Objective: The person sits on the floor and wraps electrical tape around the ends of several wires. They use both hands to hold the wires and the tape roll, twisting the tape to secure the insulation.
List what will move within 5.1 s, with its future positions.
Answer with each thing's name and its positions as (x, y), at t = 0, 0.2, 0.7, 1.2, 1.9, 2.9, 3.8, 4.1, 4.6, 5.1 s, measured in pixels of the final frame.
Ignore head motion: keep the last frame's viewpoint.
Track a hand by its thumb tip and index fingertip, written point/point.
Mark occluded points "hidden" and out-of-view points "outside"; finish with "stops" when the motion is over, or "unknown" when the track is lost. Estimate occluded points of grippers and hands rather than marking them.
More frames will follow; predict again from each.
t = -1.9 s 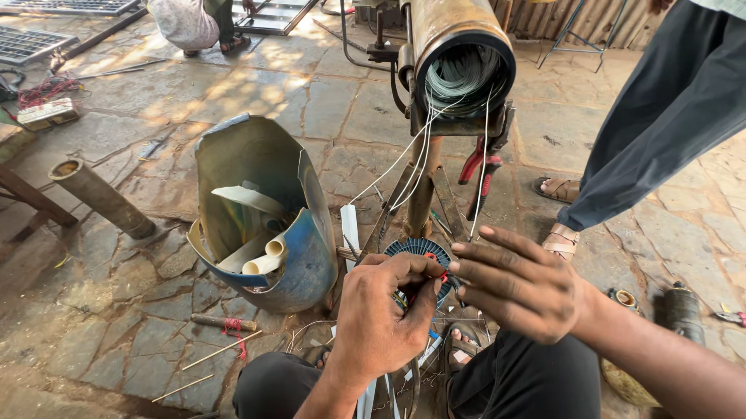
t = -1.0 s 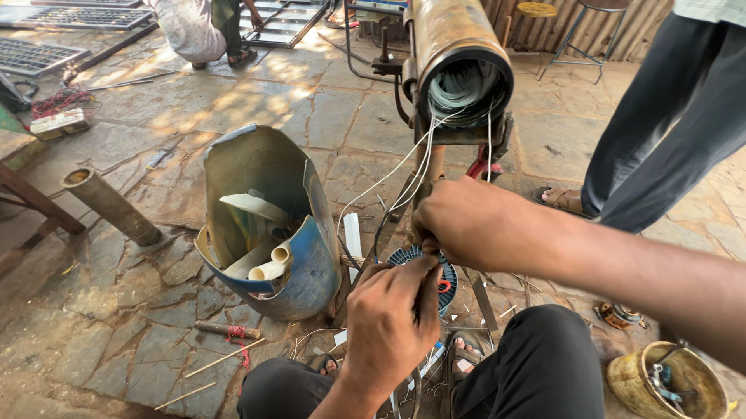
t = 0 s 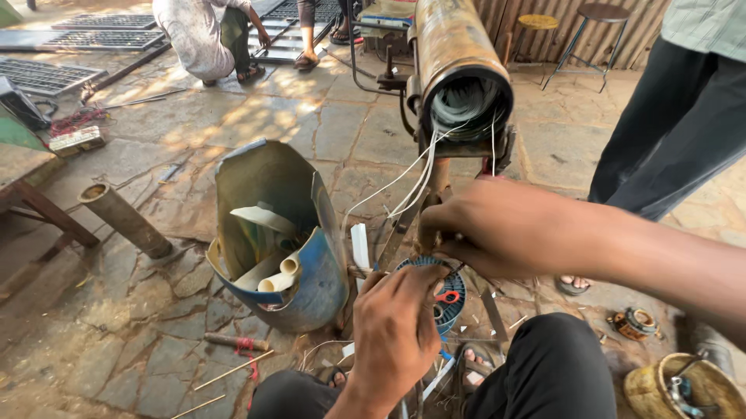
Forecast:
bundle of spliced colored and white wires: (445, 274) (428, 276) (444, 262) (450, 269) (453, 268) (430, 254) (437, 254) (444, 257) (450, 255) (446, 240)
left hand: (426, 294)/(436, 271) (434, 281)/(439, 275) (440, 283)/(439, 262) (432, 284)/(442, 267) (445, 277)/(448, 268) (416, 289)/(427, 252) (425, 261)/(431, 248) (430, 265)/(439, 249) (435, 265)/(441, 254) (422, 279)/(438, 236)
right hand: (436, 259)/(410, 248) (464, 275)/(427, 252) (448, 248)/(435, 236) (482, 246)/(476, 229) (494, 285)/(475, 269) (422, 241)/(411, 229) (466, 238)/(420, 208) (483, 240)/(474, 225) (483, 239)/(437, 196) (460, 232)/(456, 214)

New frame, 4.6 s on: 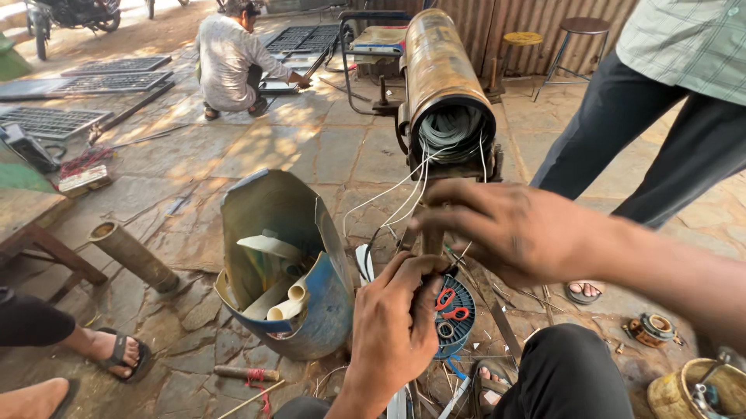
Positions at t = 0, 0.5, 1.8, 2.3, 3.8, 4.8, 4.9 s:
bundle of spliced colored and white wires: (445, 269) (441, 254) (429, 258) (437, 260) (434, 249) (470, 277) (467, 286)
left hand: (433, 280)/(437, 268) (422, 295)/(433, 252) (420, 261)/(424, 249) (429, 266)/(432, 254) (418, 259)/(427, 246) (479, 283)/(476, 255) (465, 279)/(462, 252)
right hand: (476, 251)/(427, 214) (455, 245)/(450, 228) (474, 248)/(457, 235) (469, 250)/(414, 208) (461, 247)/(421, 220) (469, 311)/(483, 323) (453, 341)/(465, 339)

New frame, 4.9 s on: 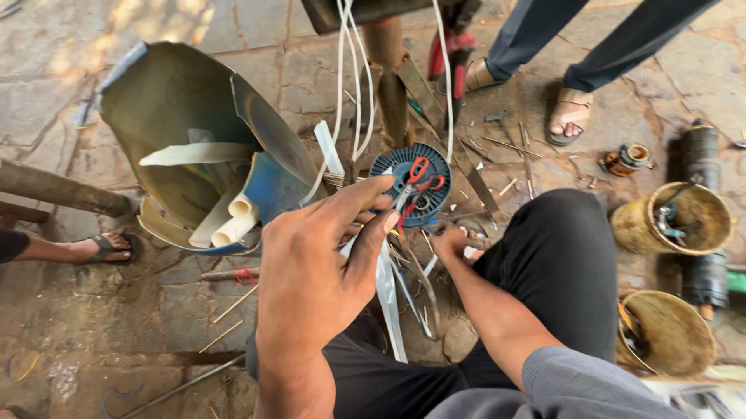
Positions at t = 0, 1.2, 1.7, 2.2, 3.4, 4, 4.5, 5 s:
black electrical tape roll: hidden (405, 179) (417, 181) (418, 186) (398, 179) (415, 212) (412, 202) (427, 211)
bundle of spliced colored and white wires: (394, 223) (390, 208) (398, 210) (397, 209) (373, 222) (374, 234) (385, 235) (391, 237)
left hand: (390, 214)/(384, 176) (396, 193)/(387, 175) (399, 191)/(395, 186) (399, 195)/(392, 189) (366, 238)/(364, 230) (387, 237)/(387, 217) (413, 241)/(416, 229) (411, 237)/(408, 229)
right hand: (425, 226)/(437, 222) (417, 191)/(416, 176) (421, 202)/(425, 163) (419, 203)/(430, 174) (416, 217)/(384, 138) (418, 246)/(402, 171) (419, 244)/(413, 172) (433, 236)/(424, 198)

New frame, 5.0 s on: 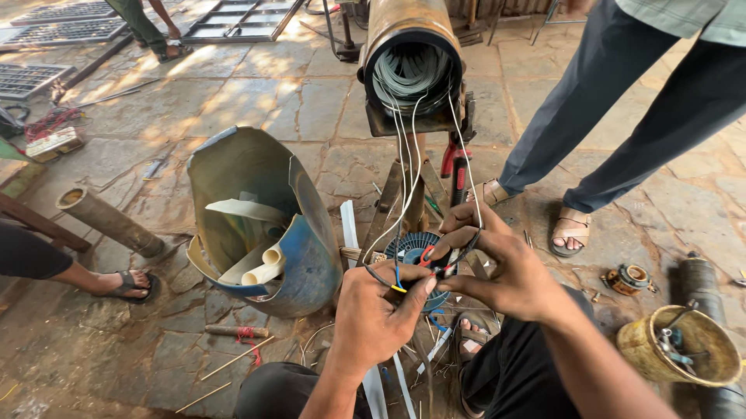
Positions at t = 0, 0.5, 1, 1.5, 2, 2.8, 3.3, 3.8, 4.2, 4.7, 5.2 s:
black electrical tape roll: (446, 263) (436, 245) (448, 294) (465, 300) (456, 281) (454, 282) (456, 296) (460, 293) (444, 296) (418, 220) (417, 271)
bundle of spliced colored and white wires: (414, 279) (412, 281) (403, 285) (408, 286) (405, 284) (406, 284) (394, 281) (391, 281) (380, 282) (381, 265) (380, 272)
left hand: (432, 280)/(429, 274) (432, 286)/(431, 281) (425, 285)/(423, 279) (429, 291)/(424, 284) (430, 287)/(430, 276) (425, 282)/(421, 269) (420, 282)/(418, 271) (418, 283)/(415, 273) (421, 309)/(423, 299) (414, 280)/(410, 262) (396, 285)/(405, 268)
right hand: (449, 286)/(445, 252) (430, 264)/(432, 225) (460, 322)/(440, 269) (490, 272)/(436, 264) (485, 314)/(424, 255) (485, 271)/(418, 238) (469, 281)/(426, 267) (460, 267)/(441, 254) (467, 283)/(437, 269) (429, 256)/(429, 238) (442, 286)/(395, 217)

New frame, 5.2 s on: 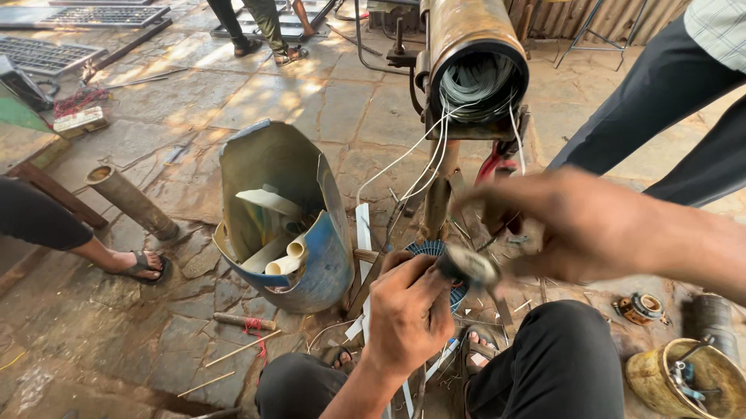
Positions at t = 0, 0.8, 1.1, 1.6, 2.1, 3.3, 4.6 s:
black electrical tape roll: (469, 268) (491, 287) (477, 279) (489, 273) (488, 274) (463, 203) (477, 201)
bundle of spliced colored and white wires: (431, 265) (444, 260) (447, 260) (456, 252) (453, 252) (445, 242) (471, 232)
left hand: (445, 279)/(458, 263) (450, 273)/(455, 258) (454, 268)/(464, 252) (460, 262)/(457, 254) (459, 266)/(455, 253) (452, 257)/(457, 242) (467, 250)/(474, 231)
right hand: (493, 284)/(450, 213) (503, 272)/(480, 250) (511, 289)/(485, 267) (520, 241)/(463, 218) (493, 260)/(457, 234) (482, 246)/(491, 218) (494, 234)/(492, 216)

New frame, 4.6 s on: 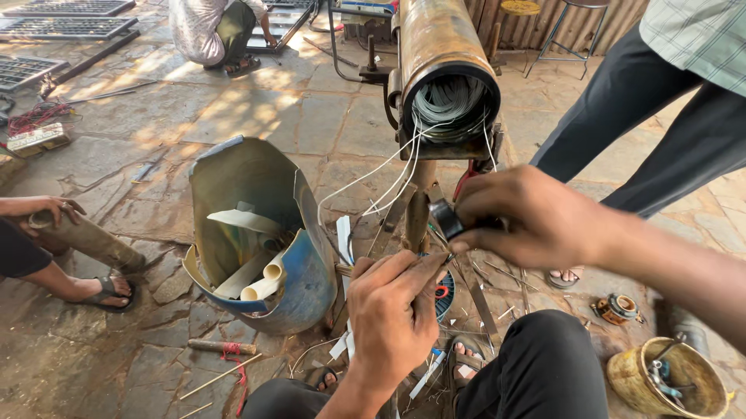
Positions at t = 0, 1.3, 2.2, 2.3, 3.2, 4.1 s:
black electrical tape roll: (445, 220) (437, 217) (472, 268) (454, 262) (469, 260) (454, 237)
bundle of spliced colored and white wires: (441, 253) (437, 245) (435, 248) (425, 247) (431, 249) (423, 250)
left hand: (436, 272)/(442, 253) (436, 264)/(442, 247) (437, 257)/(440, 246) (437, 261)/(440, 251) (431, 260)/(437, 245) (421, 257)/(425, 240)
right hand: (463, 254)/(461, 235) (466, 255)/(458, 237) (469, 248)/(458, 218) (472, 263)/(460, 250) (484, 242)/(448, 231) (468, 237)/(451, 220)

